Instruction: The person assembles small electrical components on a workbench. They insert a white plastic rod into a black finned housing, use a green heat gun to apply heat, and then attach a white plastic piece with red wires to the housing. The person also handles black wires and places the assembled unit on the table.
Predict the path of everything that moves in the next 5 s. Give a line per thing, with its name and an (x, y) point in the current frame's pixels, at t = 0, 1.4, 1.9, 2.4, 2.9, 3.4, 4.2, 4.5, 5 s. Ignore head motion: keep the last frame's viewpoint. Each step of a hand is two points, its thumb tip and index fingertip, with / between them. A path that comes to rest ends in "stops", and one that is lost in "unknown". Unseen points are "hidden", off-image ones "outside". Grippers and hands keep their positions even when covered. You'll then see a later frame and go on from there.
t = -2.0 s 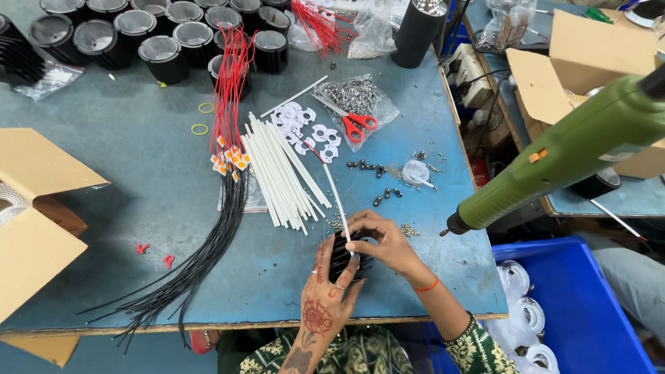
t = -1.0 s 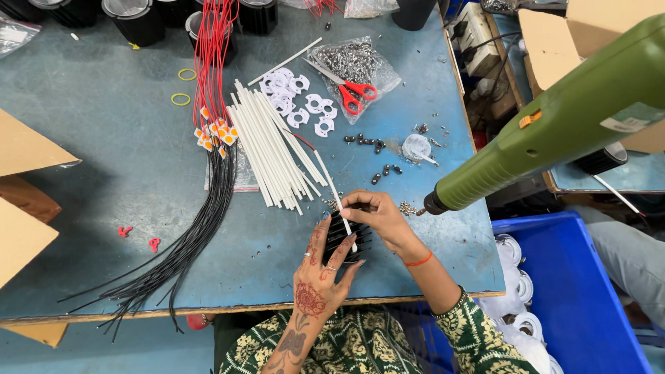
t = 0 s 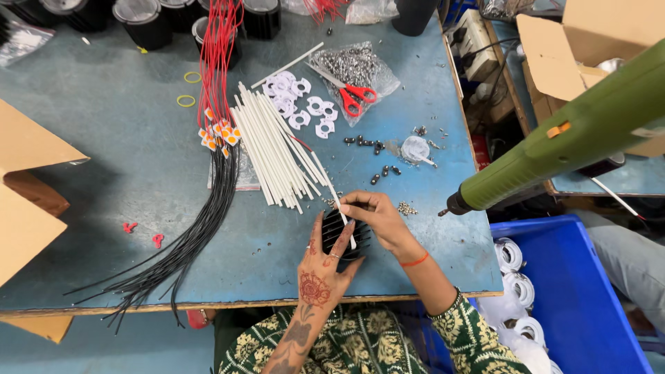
black finned housing: (346, 236) (297, 238) (304, 242) (310, 235) (311, 235) (296, 235) (307, 238) (309, 245) (256, 268)
white sleeved wire lead: (331, 191) (328, 177) (337, 189) (335, 177) (337, 175) (321, 165) (367, 191) (364, 198) (320, 210)
left hand: (361, 259)/(353, 221) (263, 255)/(280, 240) (273, 253)/(287, 238) (284, 253)/(291, 231) (279, 256)/(290, 235) (265, 260)/(276, 229) (255, 245)/(282, 225) (265, 252)/(284, 218) (205, 276)/(235, 230)
right hand: (344, 209)/(338, 206) (322, 267)/(308, 261) (328, 263)/(328, 259) (333, 245)/(343, 243) (332, 234)/(356, 207) (314, 240)/(335, 197) (309, 251)/(345, 217) (310, 260)/(334, 223) (380, 207)/(380, 202)

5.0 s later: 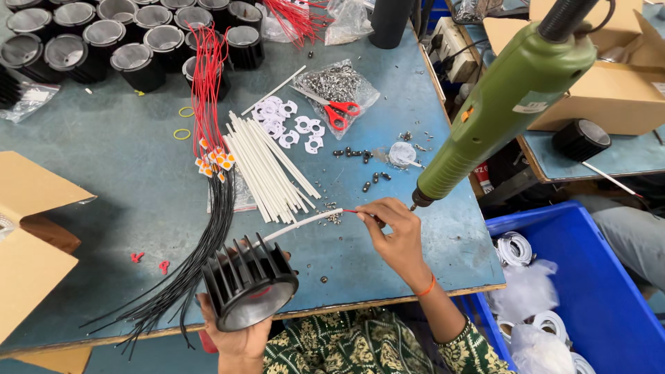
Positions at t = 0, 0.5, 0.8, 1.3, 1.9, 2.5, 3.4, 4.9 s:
black finned housing: (249, 285) (260, 281) (262, 280) (281, 258) (290, 248) (287, 247) (286, 252) (341, 253)
white sleeved wire lead: (303, 222) (307, 229) (307, 226) (311, 206) (316, 199) (311, 194) (309, 189) (328, 222)
left hand: (199, 296)/(227, 251) (205, 286)/(240, 250) (210, 282)/(243, 253) (238, 275)/(254, 255) (253, 270)/(268, 251) (252, 273)/(271, 245) (251, 280)/(266, 234) (359, 280)/(346, 239)
right hand: (360, 213)/(359, 208) (359, 210)/(357, 208) (358, 204)/(355, 201) (323, 240)/(329, 209) (309, 248)/(309, 217) (298, 254)/(300, 216) (289, 263)/(300, 218) (346, 153)/(343, 149)

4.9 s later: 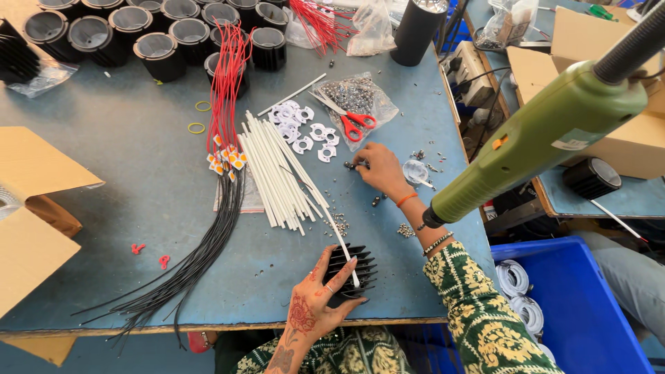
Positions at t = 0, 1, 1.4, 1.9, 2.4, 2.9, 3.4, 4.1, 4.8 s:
white sleeved wire lead: (339, 239) (339, 240) (337, 239) (339, 234) (341, 238) (343, 228) (345, 224) (342, 227) (339, 227)
green electric screwdriver: (525, 145) (525, 145) (525, 145) (525, 145) (525, 145) (525, 145) (525, 145) (525, 145) (546, 150)
small metal cable clamp: hidden hidden (347, 167) (366, 173) (368, 280) (358, 277) stops
left hand: (363, 301)/(356, 259) (363, 302)/(355, 258) (362, 302)/(355, 258) (354, 304)/(356, 258) (357, 305)/(358, 259) (354, 303)/(362, 258) (356, 301)/(365, 257) (351, 284)/(355, 276) (348, 288)/(354, 279)
right hand: (360, 168)/(357, 164) (347, 164)/(345, 163) (349, 167)/(346, 164) (368, 179)/(366, 170) (377, 288)/(374, 275) (372, 279)/(358, 270) (368, 284)/(358, 277) (369, 282)/(380, 266) (495, 191)/(553, 143)

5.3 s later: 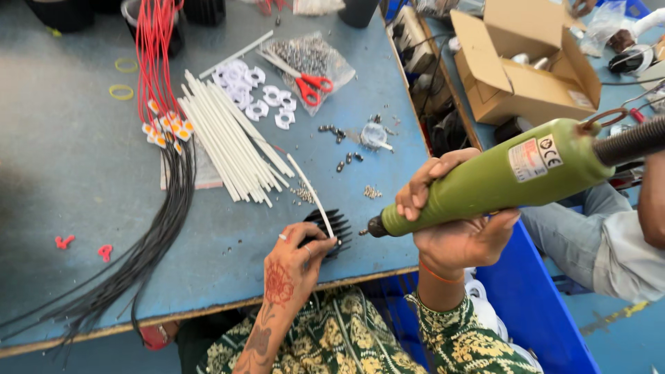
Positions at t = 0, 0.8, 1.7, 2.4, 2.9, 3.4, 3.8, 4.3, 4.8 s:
green electric screwdriver: (488, 182) (456, 198) (450, 197) (461, 199) (472, 207) (467, 204) (455, 212) (474, 195) (462, 202)
left hand: (327, 250)/(333, 243) (327, 247)/(333, 240) (336, 266)/(331, 239) (342, 262)/(319, 222) (342, 263)/(331, 227) stops
right hand: (520, 221)/(443, 177) (483, 233)/(410, 191) (488, 228)/(404, 200) (494, 226)/(412, 201) (501, 244)/(423, 201) (499, 237)/(417, 203) (478, 238)/(401, 210) (503, 236)/(437, 185) (485, 245)/(421, 196)

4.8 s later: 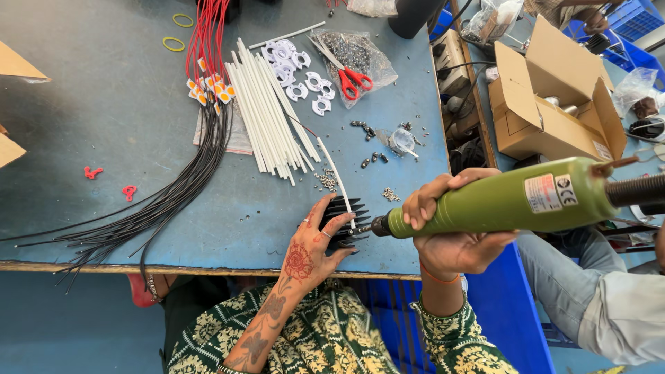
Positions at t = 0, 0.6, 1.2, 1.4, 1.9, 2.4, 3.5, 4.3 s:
black finned housing: (343, 222) (343, 220) (344, 216) (344, 217) (345, 219) (343, 220) (335, 209) (399, 271)
white sleeved wire lead: (338, 179) (339, 177) (339, 170) (337, 173) (337, 173) (335, 175) (314, 166) (440, 234)
green electric screwdriver: (499, 202) (510, 209) (529, 241) (531, 230) (536, 235) (537, 228) (553, 129) (462, 108)
small metal cable clamp: (354, 231) (355, 229) (356, 227) (356, 227) (357, 230) (354, 230) (331, 208) hidden
left hand: (353, 252)/(352, 214) (355, 249)/(353, 213) (356, 247)/(356, 211) (353, 248)/(353, 212) (351, 254)/(353, 215) (350, 252)/(352, 215) (345, 236)/(327, 193) (363, 269)/(368, 246)
right hand: (521, 239)/(459, 190) (528, 249)/(456, 192) (576, 248)/(472, 194) (556, 240)/(462, 197) (565, 251)/(468, 193) (545, 262)/(456, 209) (574, 193)/(584, 119) (436, 279)/(440, 241)

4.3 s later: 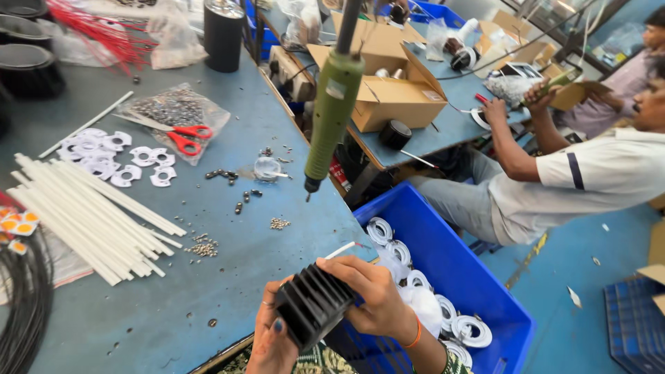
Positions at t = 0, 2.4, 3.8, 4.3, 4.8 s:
black finned housing: (313, 304) (457, 131) hidden hidden hidden
white sleeved wire lead: (339, 250) (453, 158) hidden hidden hidden
black finned housing: (66, 71) (66, 71) (66, 71) (66, 71) outside
black finned housing: hidden hidden (33, 29) (20, 48) outside
left hand: (280, 318)/(287, 287) (303, 274)/(308, 268) (85, 86)/(81, 88) (15, 66)/(10, 44) outside
right hand: (343, 298)/(327, 264) (445, 149)/(449, 150) unknown

